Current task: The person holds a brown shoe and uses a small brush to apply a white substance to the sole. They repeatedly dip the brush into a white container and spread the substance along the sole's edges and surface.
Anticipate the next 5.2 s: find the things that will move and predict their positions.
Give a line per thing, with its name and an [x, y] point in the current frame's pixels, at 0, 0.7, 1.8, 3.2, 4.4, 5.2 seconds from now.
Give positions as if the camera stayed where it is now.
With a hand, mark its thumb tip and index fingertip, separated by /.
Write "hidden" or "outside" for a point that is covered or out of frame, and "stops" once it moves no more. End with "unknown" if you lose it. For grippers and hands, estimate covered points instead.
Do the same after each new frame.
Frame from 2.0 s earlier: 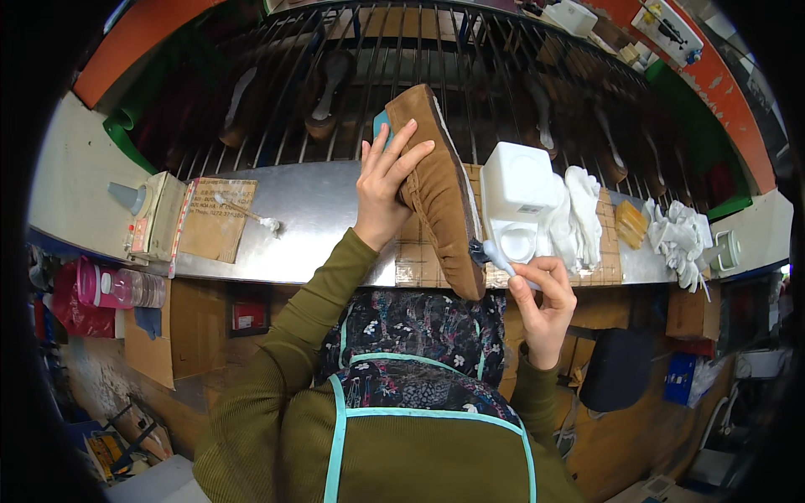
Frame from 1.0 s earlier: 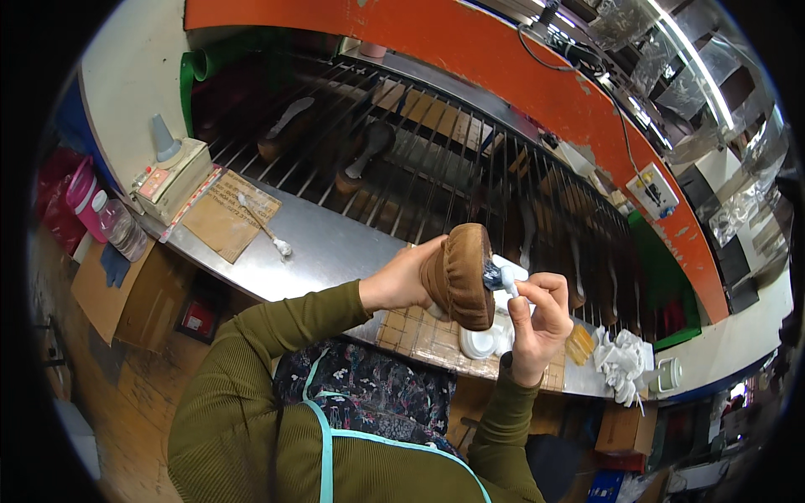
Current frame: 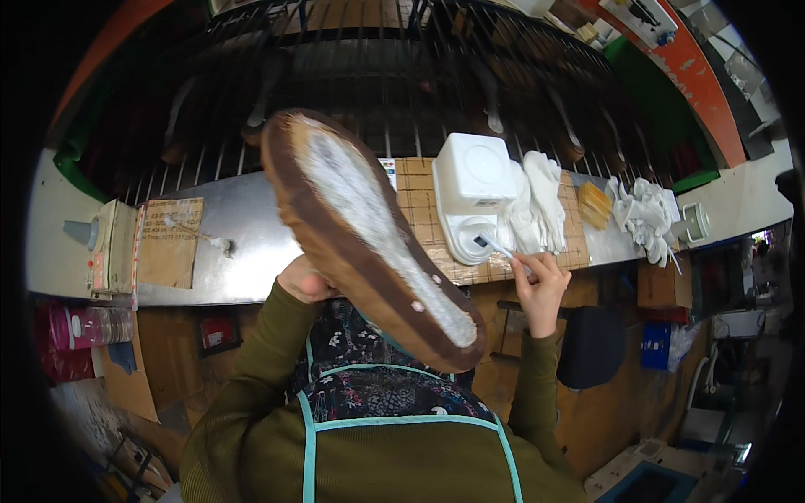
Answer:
brown suede shoe on a teal last: [367, 241] [369, 232] [399, 234] [402, 249] [371, 253] [376, 230]
small white brush with dark bristles: [503, 253] [501, 259] [447, 163] [449, 247] [421, 228] [439, 281]
left hand: [304, 282]/[355, 233] [310, 217]/[368, 200] [388, 289]/[387, 204] [380, 231]/[407, 207] [360, 237]/[366, 201] [360, 190]/[371, 174]
right hand: [514, 263]/[517, 259] [509, 263]/[505, 270] [460, 183]/[465, 167] [466, 245]/[470, 228] [434, 245]/[436, 231] [447, 290]/[450, 276]

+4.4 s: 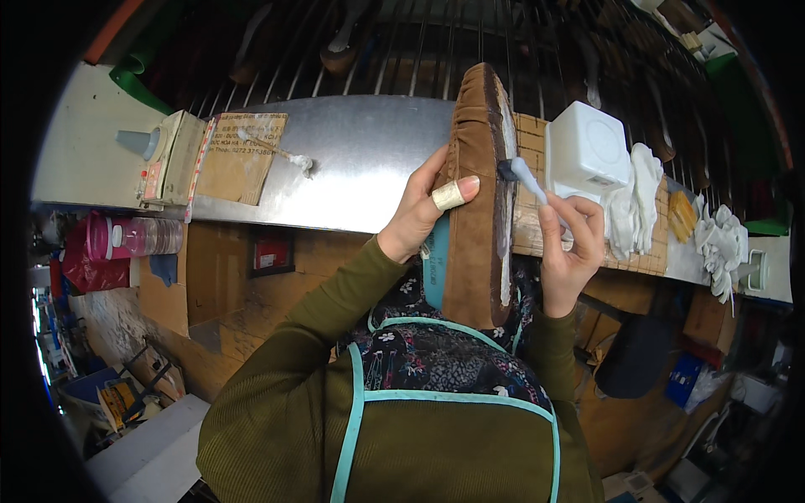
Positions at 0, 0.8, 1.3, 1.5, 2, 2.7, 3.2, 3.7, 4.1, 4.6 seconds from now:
brown suede shoe on a teal last: [477, 201] [486, 178] [491, 188] [494, 196] [466, 227] [460, 298] [474, 304] [459, 225] [489, 142] [499, 153]
small white brush with dark bristles: [533, 187] [537, 248] [556, 257] [561, 250] [538, 254] [480, 259] [491, 258] [619, 240] [592, 231] [604, 179]
left hand: [475, 180]/[478, 146] [482, 131]/[487, 118] [495, 115]/[512, 128] [498, 118]/[518, 142] [485, 166]/[521, 178] [475, 336]/[518, 314] [493, 300]/[529, 297] [432, 161]/[490, 175] [441, 91]/[491, 104] [458, 99]/[504, 115]
right hand: [543, 209]/[549, 195] [543, 260]/[550, 246] [560, 267]/[569, 253] [566, 261]/[575, 247] [543, 252]/[548, 229] [492, 244]/[477, 225] [508, 250]/[495, 229] [621, 256]/[623, 250] [605, 245]/[608, 242] [606, 194]/[608, 190]

